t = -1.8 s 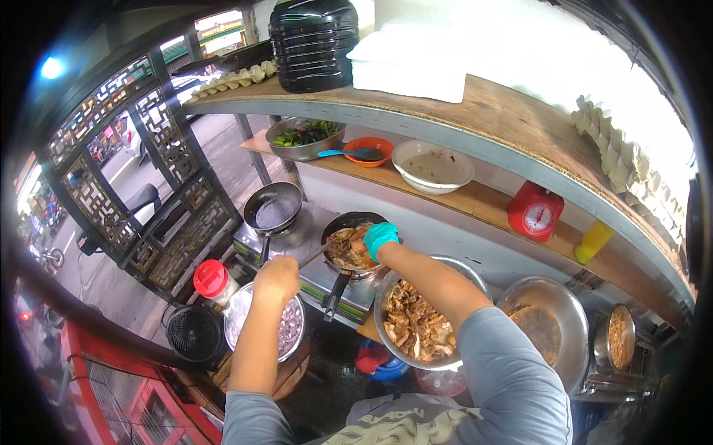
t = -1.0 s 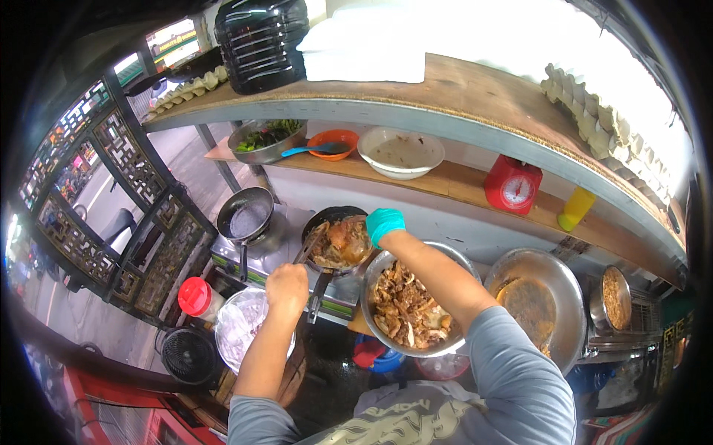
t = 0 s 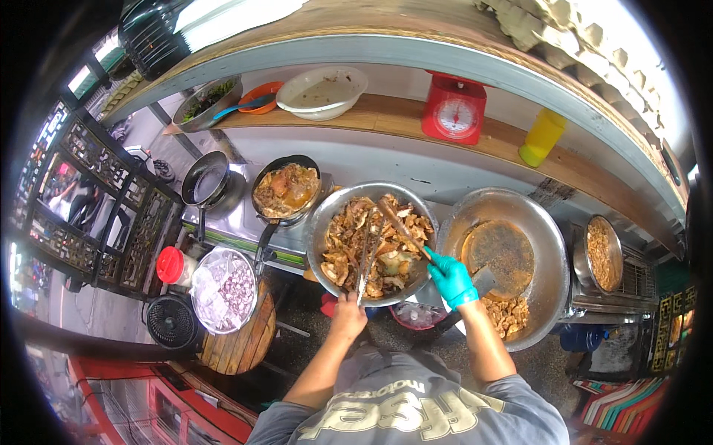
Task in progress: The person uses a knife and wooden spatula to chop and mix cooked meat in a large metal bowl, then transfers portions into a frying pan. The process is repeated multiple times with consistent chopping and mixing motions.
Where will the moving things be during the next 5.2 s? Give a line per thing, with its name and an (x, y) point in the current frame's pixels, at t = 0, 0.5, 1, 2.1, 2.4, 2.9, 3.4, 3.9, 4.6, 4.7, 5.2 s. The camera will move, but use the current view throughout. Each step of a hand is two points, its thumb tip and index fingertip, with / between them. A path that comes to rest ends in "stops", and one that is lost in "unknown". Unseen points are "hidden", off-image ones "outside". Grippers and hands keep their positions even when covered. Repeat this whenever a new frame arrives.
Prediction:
wooden spatula: (405, 233) (426, 270) (402, 286) (433, 310) (423, 303) (404, 293) (422, 291) (547, 284) (522, 315) (529, 316) (556, 279)
black-handled cleaver: (474, 291) (474, 291) (474, 291) (474, 291) (474, 291) (474, 291) (474, 291) (475, 289) (487, 318) (486, 322) (511, 297)
left hand: (361, 308)/(353, 294) (272, 249)/(265, 253) (268, 249)/(262, 252) (262, 240)/(269, 246) (268, 246)/(263, 244) (265, 246)/(257, 241) (291, 297)/(288, 293) (442, 319)/(440, 302) (451, 327)/(448, 325) (445, 339)/(445, 330) (473, 327)/(468, 313)
right hand: (432, 269)/(427, 249) (439, 316)/(443, 299) (413, 333)/(417, 315) (430, 361)/(441, 343) (422, 345)/(430, 327) (409, 331)/(413, 312) (427, 336)/(435, 316) (562, 312)/(561, 309) (534, 320)/(531, 319) (541, 323)/(537, 324) (563, 314)/(565, 307)

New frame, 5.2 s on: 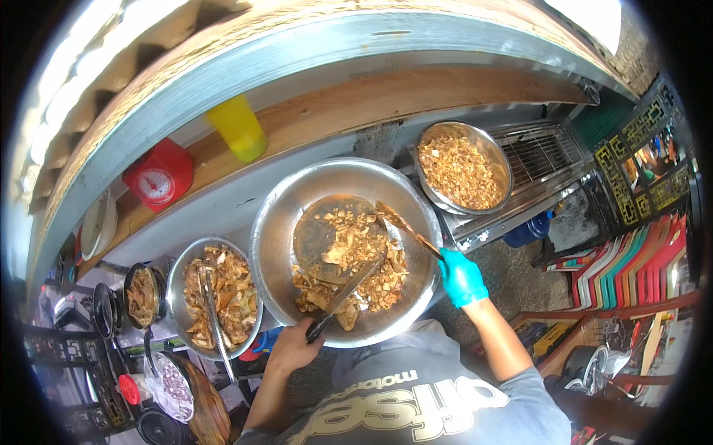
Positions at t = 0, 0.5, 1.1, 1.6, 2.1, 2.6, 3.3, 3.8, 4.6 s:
wooden spatula: (410, 230) (377, 253) (378, 258) (379, 261) (383, 259) (387, 256) (390, 256) (394, 255) (406, 235)
black-handled cleaver: (349, 289) (320, 295) (332, 249) (341, 256) (342, 251) (334, 237) (346, 248) (337, 238) (348, 249)
left hand: (322, 339)/(314, 325) (322, 325)/(308, 332) (335, 285)/(325, 291) (343, 289)/(332, 295) (347, 288)/(336, 293) (344, 285)/(335, 291) (351, 286)/(340, 290) (349, 290)/(339, 295) (364, 286)/(355, 293)
right hand: (443, 264)/(442, 254) (416, 266)/(414, 264) (409, 279)/(405, 267) (412, 285)/(406, 266) (416, 282)/(409, 264) (417, 276)/(414, 270) (421, 275)/(417, 268) (422, 275)/(419, 270) (448, 264)/(437, 252)

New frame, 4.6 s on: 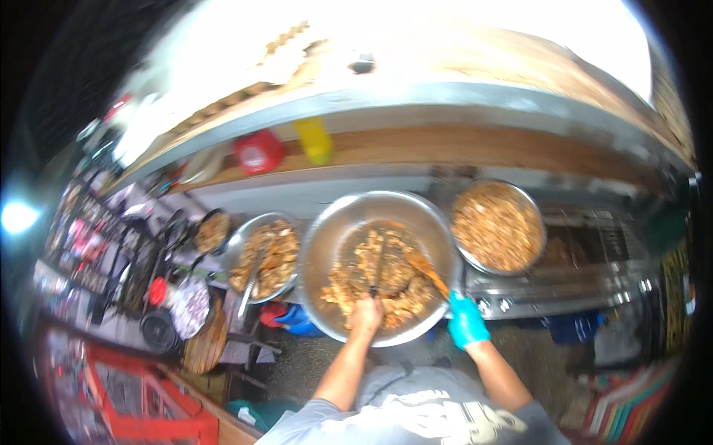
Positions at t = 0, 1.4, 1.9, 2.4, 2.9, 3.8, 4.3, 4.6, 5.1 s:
wooden spatula: (429, 273) (398, 256) (400, 267) (402, 276) (401, 280) (413, 286) (414, 301) (410, 301) (417, 292)
black-handled cleaver: (379, 265) (350, 275) (357, 249) (355, 246) (366, 258) (375, 256) (374, 261) (384, 270) (372, 253)
left hand: (379, 301)/(370, 304) (353, 284)/(345, 288) (348, 280)/(341, 280) (348, 287)/(341, 289) (355, 290)/(345, 291) (360, 295)/(352, 295) (362, 293)/(354, 296) (366, 302)/(357, 301) (360, 286)/(352, 287)
right hand: (456, 314)/(451, 299) (416, 276)/(412, 266) (414, 293)/(413, 280) (419, 307)/(419, 289) (418, 310)/(418, 295) (430, 320)/(430, 307) (433, 327)/(434, 321) (426, 324)/(428, 323) (435, 328)/(435, 312)

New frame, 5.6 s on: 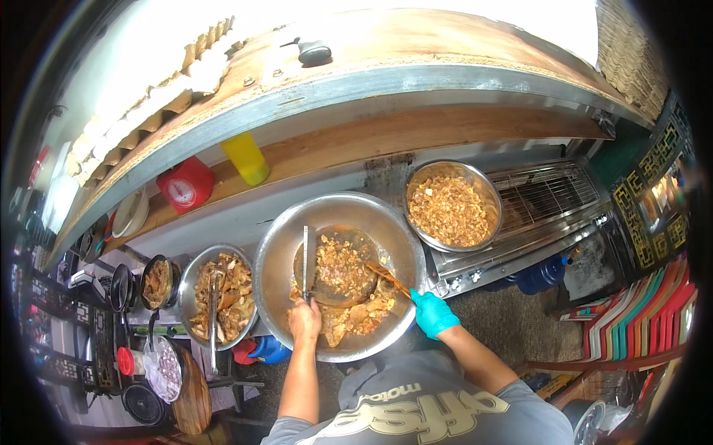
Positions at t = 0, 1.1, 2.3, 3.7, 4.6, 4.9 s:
wooden spatula: (390, 278) (386, 264) (382, 277) (389, 252) (367, 268) (403, 263)
black-handled cleaver: (308, 261) (316, 262) (332, 273) (301, 261) (350, 282) (330, 278)
portion of chopped meat: (340, 265) (340, 265) (340, 265) (340, 265) (353, 269) (332, 268)
left hand: (310, 301)/(303, 307) (317, 302)/(307, 306) (327, 309)/(318, 311) (306, 297)/(299, 301) (362, 304)/(361, 311) (335, 315)/(332, 318)
right hand: (419, 304)/(414, 292) (409, 290)/(404, 278) (402, 302)/(400, 291) (411, 279)/(407, 269) (376, 300)/(379, 295) (411, 302)/(412, 287)

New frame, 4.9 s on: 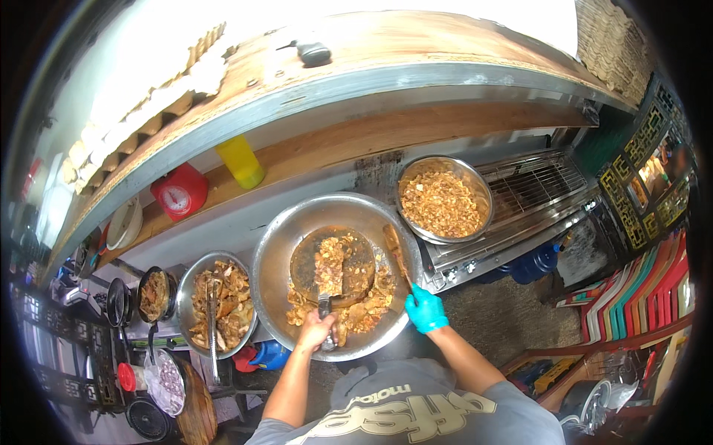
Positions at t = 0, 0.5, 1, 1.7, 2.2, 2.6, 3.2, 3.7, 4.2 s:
wooden spatula: (399, 258) (407, 273) (375, 312) (368, 318) (359, 316) (388, 258) (361, 274) (373, 285) (374, 279)
black-handled cleaver: (328, 278) (402, 213) (286, 245) (291, 328) (292, 334) (303, 318) (314, 266) (309, 271) (338, 273)
portion of chopped meat: (330, 267) (423, 195) hidden hidden hidden hidden hidden hidden hidden
left hand: (336, 314)/(333, 317) (399, 257)/(394, 257) (252, 292)/(245, 279) (267, 343)/(266, 345) (273, 356)/(273, 356) (284, 360)/(279, 355) (320, 300)/(314, 302) (333, 306)/(323, 307) (344, 305)/(337, 312)
right hand: (409, 296)/(409, 282) (421, 307)/(421, 300) (388, 321)/(377, 311) (378, 318)/(384, 315) (373, 317)/(372, 315) (415, 265)/(412, 260) (378, 294)/(377, 281) (394, 307)/(392, 296) (397, 296)/(392, 286)

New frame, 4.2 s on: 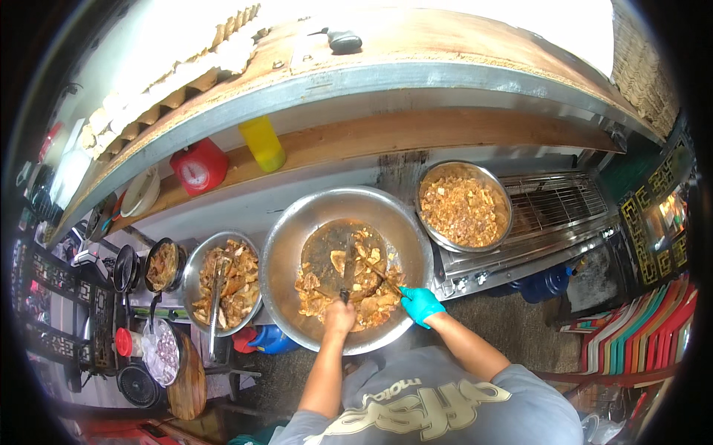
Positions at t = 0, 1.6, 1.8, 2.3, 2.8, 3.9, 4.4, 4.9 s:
wooden spatula: (383, 277) (368, 286) (370, 286) (370, 284) (370, 284) (376, 286) (375, 280) (384, 267)
black-handled cleaver: (349, 267) (320, 257) (330, 273) (312, 250) (335, 262) (327, 253) (338, 264) (338, 263)
left hand: (350, 300)/(342, 305) (323, 301)/(316, 305) (332, 307)/(323, 310) (323, 298)/(315, 298) (332, 302)/(322, 302) (332, 302)/(324, 303) (333, 301)/(324, 303) (338, 304)/(329, 305)
right hand: (404, 298)/(401, 287) (390, 308)/(388, 304) (390, 308)/(385, 301) (389, 305)/(385, 297) (390, 307)/(388, 299) (392, 307)/(389, 297) (395, 301)/(391, 291) (401, 289)/(399, 285)

